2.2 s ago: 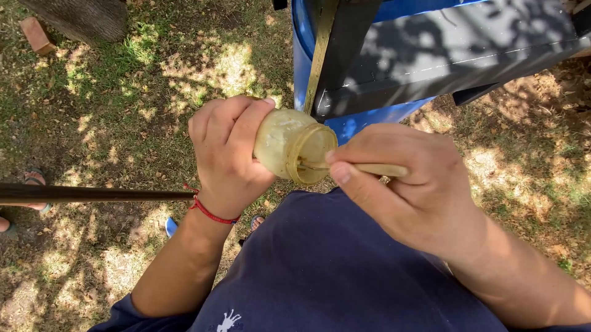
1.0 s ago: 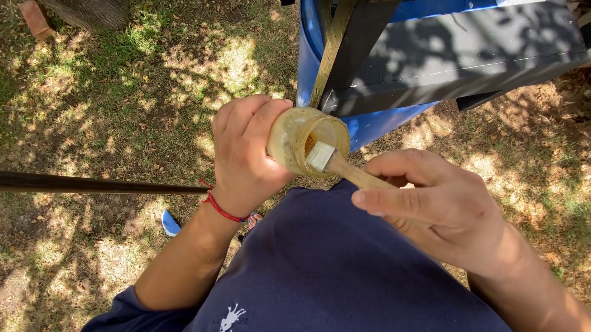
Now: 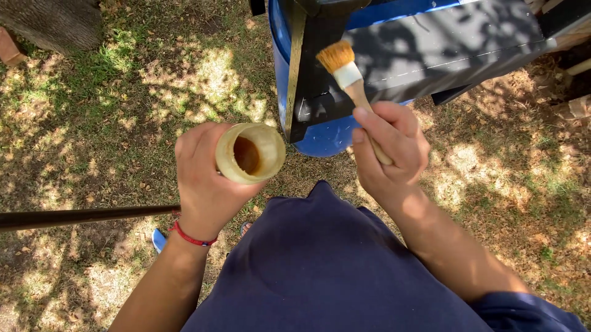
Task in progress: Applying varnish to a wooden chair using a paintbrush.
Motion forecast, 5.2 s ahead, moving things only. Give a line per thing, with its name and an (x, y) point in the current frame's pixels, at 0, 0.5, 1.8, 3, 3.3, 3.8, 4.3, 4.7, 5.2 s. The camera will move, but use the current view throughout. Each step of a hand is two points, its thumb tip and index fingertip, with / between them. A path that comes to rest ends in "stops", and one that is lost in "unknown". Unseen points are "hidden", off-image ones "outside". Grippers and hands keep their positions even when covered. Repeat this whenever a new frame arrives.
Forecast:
glass varnish jar: (248, 153) (225, 167) (216, 174) (201, 177) (203, 176) (206, 179) (195, 187) (189, 192) (189, 194)
wooden-handled paintbrush: (358, 98) (332, 95) (331, 101) (321, 94) (317, 116) (319, 99) (315, 97) (282, 115) (298, 62)
left hand: (271, 161)/(234, 132) (253, 172)/(213, 146) (239, 175)/(204, 151) (218, 195)/(193, 157) (222, 191)/(192, 156) (224, 186)/(194, 158) (216, 196)/(187, 163) (207, 203)/(189, 174) (204, 207)/(181, 173)
right hand: (359, 125)/(362, 111) (328, 122)/(326, 108) (329, 121)/(324, 109) (314, 126)/(314, 101) (315, 136)/(314, 121) (318, 122)/(313, 104) (321, 113)/(310, 102) (280, 130)/(281, 126) (299, 78)/(303, 77)

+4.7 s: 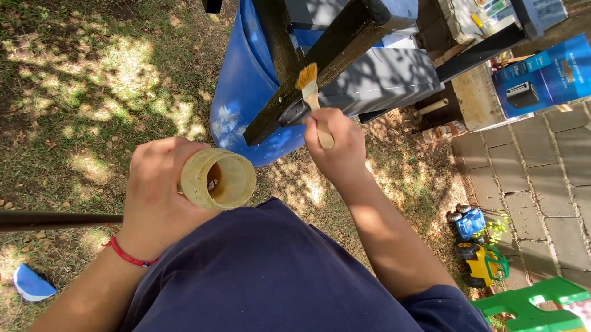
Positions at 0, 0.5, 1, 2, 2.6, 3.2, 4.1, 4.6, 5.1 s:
glass varnish jar: (216, 178) (213, 181) (223, 178) (253, 184) (249, 187) (227, 184) (213, 179) (229, 181) (251, 204)
wooden-handled paintbrush: (315, 106) (363, 60) (377, 87) (406, 78) (381, 95) (339, 70) (328, 106) (336, 102) (325, 112)
left hand: (237, 191)/(216, 158) (229, 196)/(208, 156) (236, 191)/(217, 153) (270, 198)/(243, 158) (265, 195)/(239, 163) (241, 194)/(219, 156) (236, 180)/(211, 152) (247, 179)/(221, 152) (268, 205)/(244, 173)
right hand: (310, 120)/(312, 117) (360, 73)/(363, 73) (380, 99)/(384, 97) (410, 93)/(405, 76) (370, 122)/(371, 103) (335, 89)/(334, 74) (327, 116)/(326, 105) (336, 103)/(330, 98) (324, 116)/(320, 111)

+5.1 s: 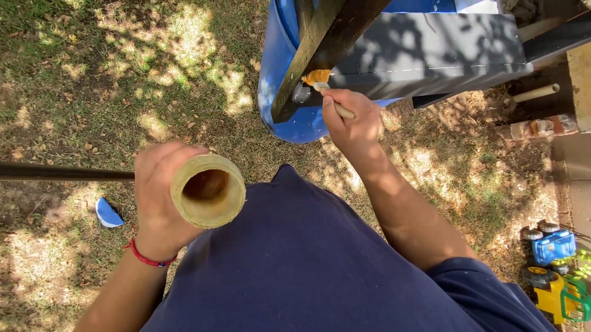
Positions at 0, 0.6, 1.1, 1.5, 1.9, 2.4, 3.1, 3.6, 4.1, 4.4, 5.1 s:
glass varnish jar: (208, 189) (208, 201) (212, 199) (208, 195) (213, 195) (211, 198) (138, 222) (115, 223) (123, 231) (115, 230) (104, 228)
wooden-handled paintbrush: (329, 93) (332, 99) (369, 67) (333, 91) (369, 70) (318, 120) (291, 121) (300, 105) (290, 123) (332, 107) (309, 109)
left hand: (228, 192)/(205, 155) (232, 195)/(201, 166) (235, 195)/(211, 168) (241, 203)/(203, 160) (235, 192)/(212, 164) (233, 203)/(206, 166) (146, 243)/(149, 188) (139, 234)/(134, 185) (149, 232)/(144, 189) (145, 235)/(137, 189) (133, 236)/(128, 189)
right hand: (327, 98)/(323, 91) (332, 104)/(329, 98) (375, 93)/(366, 77) (335, 98)/(331, 93) (358, 99)/(360, 84) (322, 134)/(315, 128) (288, 128)/(289, 125) (293, 116)/(288, 123) (287, 127)/(286, 126) (334, 113)/(331, 113) (319, 107)/(312, 107)

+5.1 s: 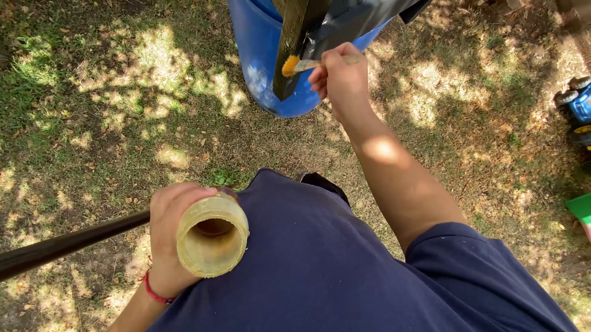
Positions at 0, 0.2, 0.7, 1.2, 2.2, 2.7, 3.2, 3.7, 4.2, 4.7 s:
glass varnish jar: (212, 232) (208, 237) (191, 252) (180, 258) (186, 247) (180, 250) (195, 247) (189, 247) stops
wooden-handled paintbrush: (319, 63) (339, 45) (301, 82) (308, 78) (324, 58) (355, 36) (312, 54) (378, 15) outside (330, 3)
left hand: (235, 230)/(213, 195) (233, 238)/(209, 200) (215, 257)/(191, 216) (211, 262)/(178, 219) (215, 247)/(187, 207) (218, 257)/(180, 211) (228, 248)/(196, 211) stops
right hand: (328, 56)/(322, 59) (345, 50)/(342, 48) (300, 91)/(301, 93) (304, 88)/(308, 97) (332, 55)/(329, 56) (365, 36)/(364, 34) (324, 49)/(317, 48) (372, 41)/(372, 28) outside (337, 28)/(322, 21)

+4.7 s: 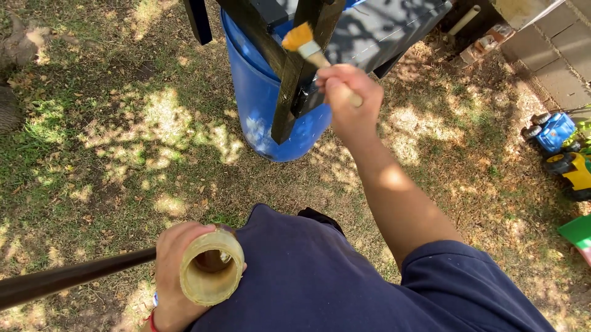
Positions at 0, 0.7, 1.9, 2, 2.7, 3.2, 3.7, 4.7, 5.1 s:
glass varnish jar: (211, 265) (207, 265) (201, 267) (200, 267) (199, 264) (198, 269) (212, 267) (310, 211) (327, 226)
wooden-handled paintbrush: (322, 64) (346, 63) (311, 31) (324, 45) (347, 52) (370, 50) (393, 19) (352, 50) (325, 97)
left hand: (246, 267)/(213, 232) (241, 269)/(209, 231) (235, 271)/(202, 234) (236, 269)/(202, 234) (235, 267)/(201, 232) (235, 270)/(200, 237) (246, 265)/(210, 236) (322, 204)/(299, 181) (344, 218)/(312, 201)
right hand: (329, 80)/(318, 76) (348, 79)/(338, 75) (309, 45)/(303, 38) (321, 61)/(315, 57) (342, 63)/(338, 57) (368, 63)/(358, 62) (401, 30)/(397, 22) (351, 63)/(346, 58) (323, 102)/(322, 109)

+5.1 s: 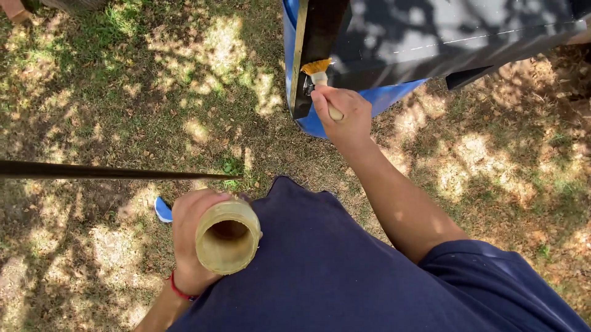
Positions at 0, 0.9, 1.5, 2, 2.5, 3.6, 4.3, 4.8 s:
glass varnish jar: (228, 234) (172, 232) (146, 231) (137, 241) (132, 245) (126, 250) (151, 203) (153, 165)
wooden-handled paintbrush: (323, 89) (319, 142) (308, 128) (296, 116) (309, 126) (310, 137) (297, 145) (272, 258)
left hand: (257, 234)/(226, 201) (194, 228)/(179, 194) (190, 240)/(163, 195) (186, 245)/(150, 205) (181, 247)/(143, 209) (178, 248)/(137, 211) (120, 234)/(157, 174) (157, 150)/(130, 119)
right hand: (316, 94)/(317, 101) (324, 156)/(315, 143) (308, 141)/(306, 131) (295, 121)/(290, 113) (309, 129)/(304, 127) (309, 138)/(307, 142) (302, 158)/(308, 147) (290, 317)/(290, 282)

